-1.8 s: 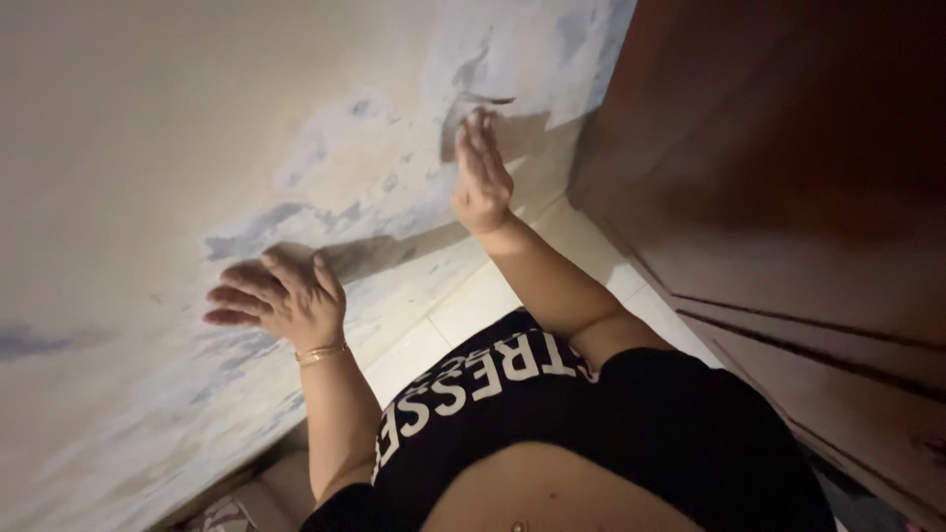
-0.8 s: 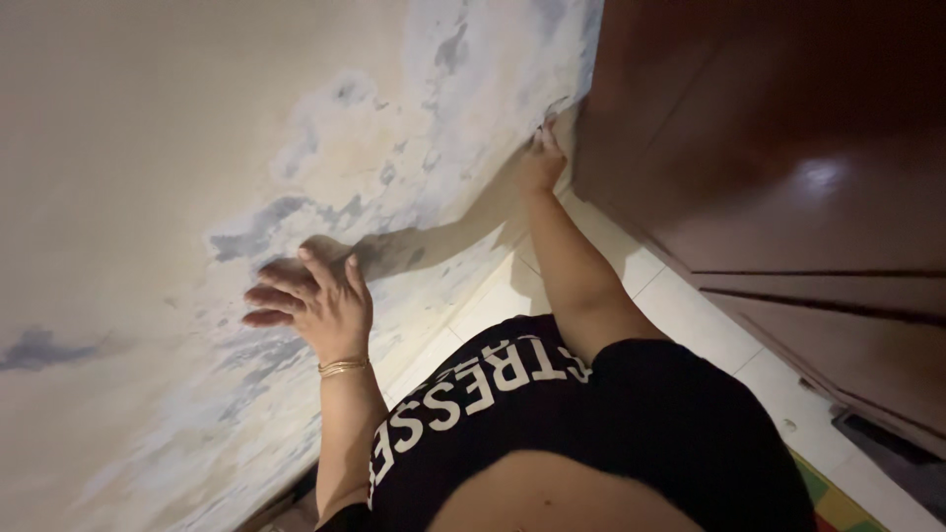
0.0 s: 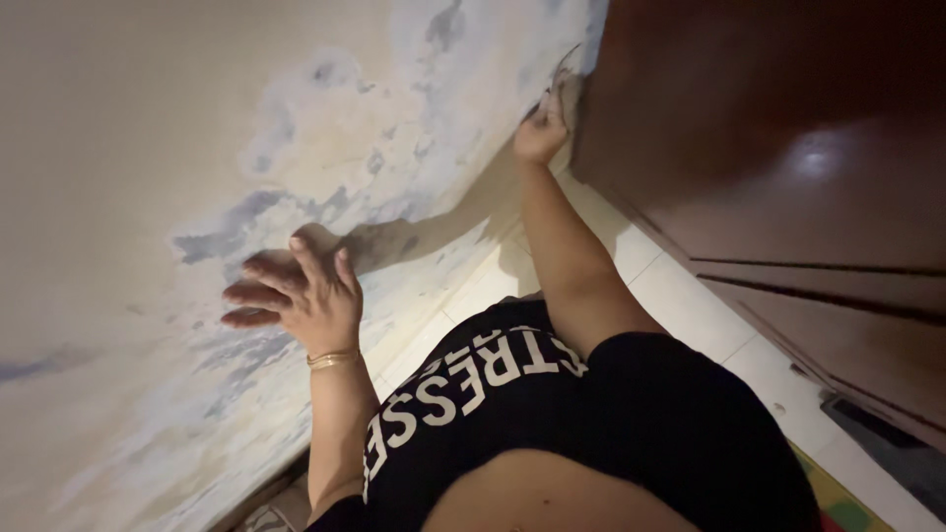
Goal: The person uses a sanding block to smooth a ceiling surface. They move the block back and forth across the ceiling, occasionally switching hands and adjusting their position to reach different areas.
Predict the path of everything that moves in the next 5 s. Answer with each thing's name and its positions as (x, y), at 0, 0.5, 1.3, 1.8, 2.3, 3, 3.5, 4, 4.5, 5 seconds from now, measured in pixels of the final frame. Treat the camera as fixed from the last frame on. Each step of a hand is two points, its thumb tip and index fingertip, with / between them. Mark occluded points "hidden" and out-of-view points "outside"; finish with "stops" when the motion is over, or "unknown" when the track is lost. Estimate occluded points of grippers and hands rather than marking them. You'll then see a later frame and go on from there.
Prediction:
sandpaper sheet: (557, 83) (576, 75) (566, 86) (561, 82) (514, 87) (490, 89) (542, 101) (488, 40) (395, 110) (350, 133)
left hand: (344, 254)/(292, 242) (402, 189)/(376, 156) (401, 198)/(376, 167) (402, 200)/(378, 168) (401, 195)/(380, 163) (400, 192)/(378, 157) (397, 192)/(376, 161) (374, 223)/(336, 197) (371, 234)/(307, 228) (338, 273)/(259, 277)
right hand: (549, 95)/(559, 72) (564, 88)/(577, 61) (555, 104)/(562, 82) (546, 102)/(562, 79) (515, 128)/(517, 91) (493, 120)/(483, 89) (551, 136)/(543, 142) (476, 82)/(487, 39) (406, 131)/(383, 110) (374, 144)/(346, 119)

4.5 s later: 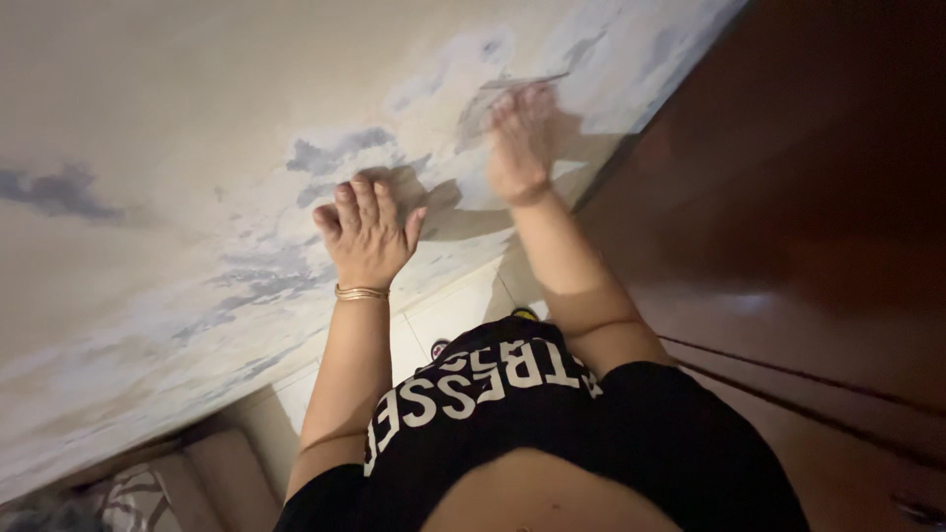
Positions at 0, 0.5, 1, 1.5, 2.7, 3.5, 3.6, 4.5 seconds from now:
sandpaper sheet: (508, 103) (457, 108) (454, 98) (451, 87) (448, 138) (441, 80) (443, 97) (457, 151)
left hand: (421, 207)/(376, 179) (385, 232)/(320, 209) (319, 229)/(237, 208) (325, 217)/(260, 190) (321, 216)/(265, 186) (314, 215)/(268, 188) (318, 224)/(269, 190) (309, 218)/(265, 183)
right hand: (507, 125)/(500, 98) (472, 126)/(461, 94) (448, 141)/(436, 111) (437, 137)/(433, 105) (435, 158)/(422, 130) (438, 143)/(425, 111) (441, 141)/(425, 111) (449, 171)/(437, 149)

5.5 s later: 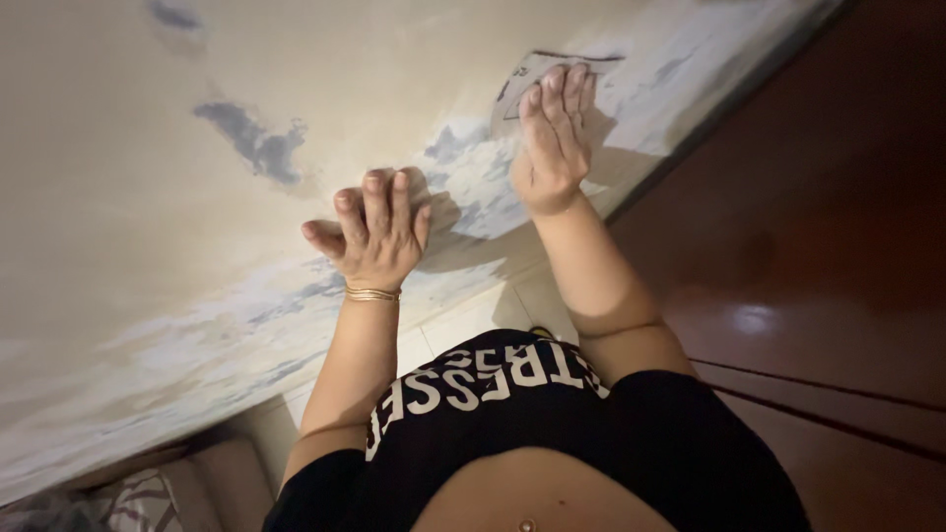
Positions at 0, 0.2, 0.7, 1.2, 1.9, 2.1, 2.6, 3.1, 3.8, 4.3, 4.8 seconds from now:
sandpaper sheet: (550, 84) (553, 124) (552, 81) (555, 136) (568, 114) (568, 106) (568, 116) (572, 138) (563, 137) (557, 126) (538, 79)
left hand: (415, 214)/(394, 174) (417, 211)/(393, 172) (418, 210)/(395, 171) (418, 210)/(397, 171) (417, 209)/(396, 177) (427, 210)/(399, 181) (450, 217)/(422, 196) stops
right hand: (537, 139)/(529, 108) (537, 161)/(526, 139) (543, 134)/(534, 104) (546, 160)/(537, 140) (554, 143)/(546, 129) (560, 137)/(545, 120) (561, 143)/(550, 123) (556, 158)/(546, 149) (548, 156)/(538, 147) (546, 150)/(534, 138) (539, 125)/(519, 107)

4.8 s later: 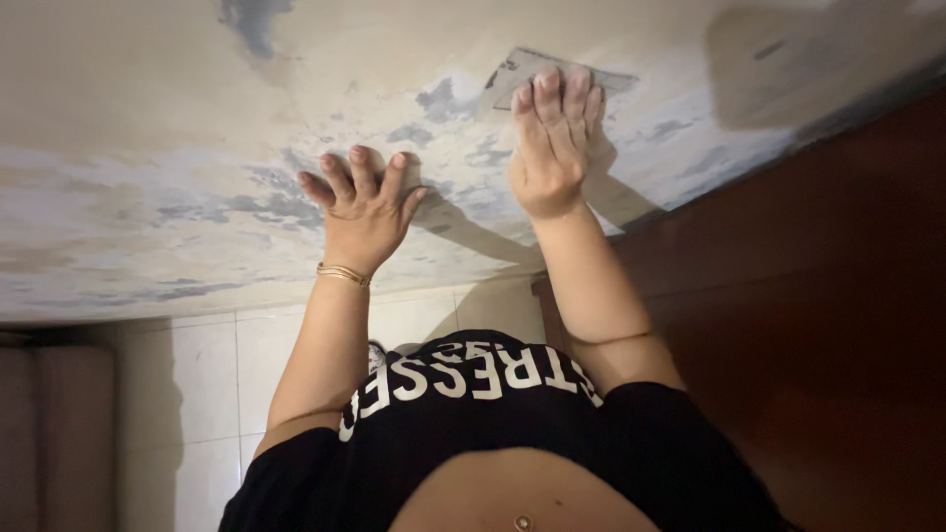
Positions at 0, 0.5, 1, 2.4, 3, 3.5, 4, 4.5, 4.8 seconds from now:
sandpaper sheet: (553, 83) (553, 144) (565, 156) (568, 155) (548, 119) (537, 100) (560, 153) (556, 138) (555, 141)
right hand: (538, 127)/(525, 101) (538, 155)/(528, 140) (544, 166)/(538, 154) (545, 164)/(541, 155) (526, 139)/(518, 127) (520, 131)/(509, 110) (537, 166)/(534, 154) (536, 154)/(530, 141) (540, 156)/(531, 139)

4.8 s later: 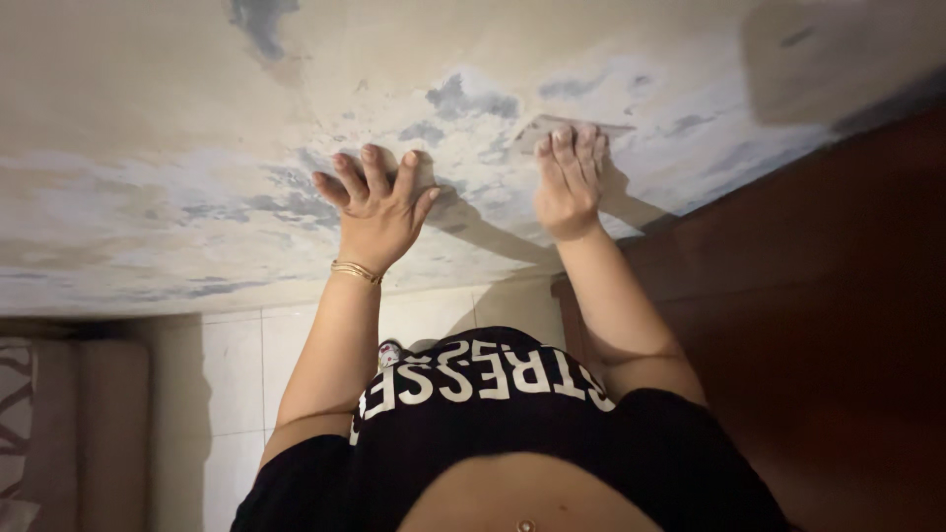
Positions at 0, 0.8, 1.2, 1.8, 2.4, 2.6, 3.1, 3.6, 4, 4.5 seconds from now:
sandpaper sheet: (568, 137) (561, 118) (566, 146) (545, 101) (541, 109) (544, 105) (555, 111) (572, 151) (545, 96) (564, 121)
right hand: (553, 154)/(544, 136) (538, 140)/(530, 126) (548, 159)/(538, 147) (536, 134)/(520, 110) (525, 143)/(516, 123) (532, 137)/(518, 117) (538, 135)/(526, 116) (551, 166)/(544, 152) (533, 126)/(517, 103) (542, 147)/(535, 125)

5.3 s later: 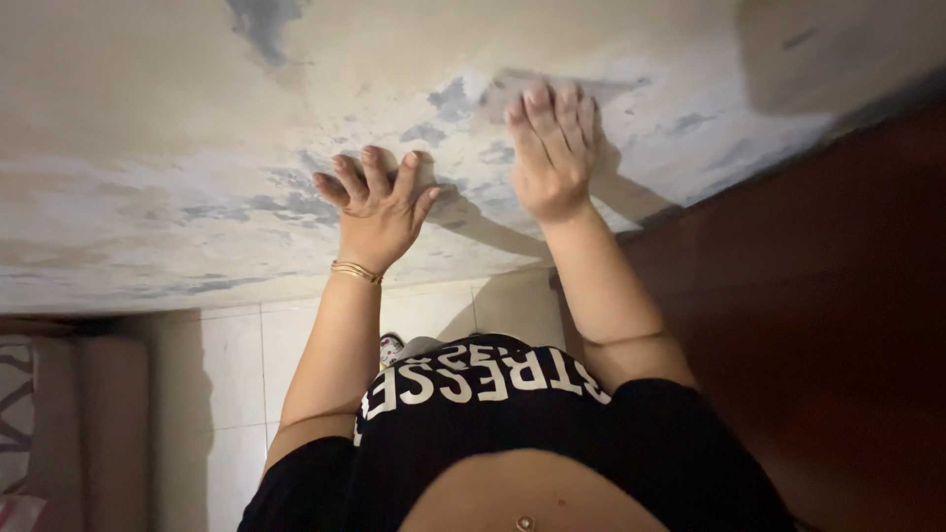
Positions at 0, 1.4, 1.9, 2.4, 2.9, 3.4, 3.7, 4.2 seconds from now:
sandpaper sheet: (547, 100) (545, 40) (542, 145) (545, 73) (544, 29) (552, 112) (545, 31) (548, 95)
right hand: (531, 134)/(519, 111) (528, 95)/(514, 61) (526, 159)/(518, 140) (526, 116)/(514, 83) (530, 87)/(513, 45) (534, 134)/(523, 107) (533, 80)/(514, 42) (528, 126)/(516, 91)

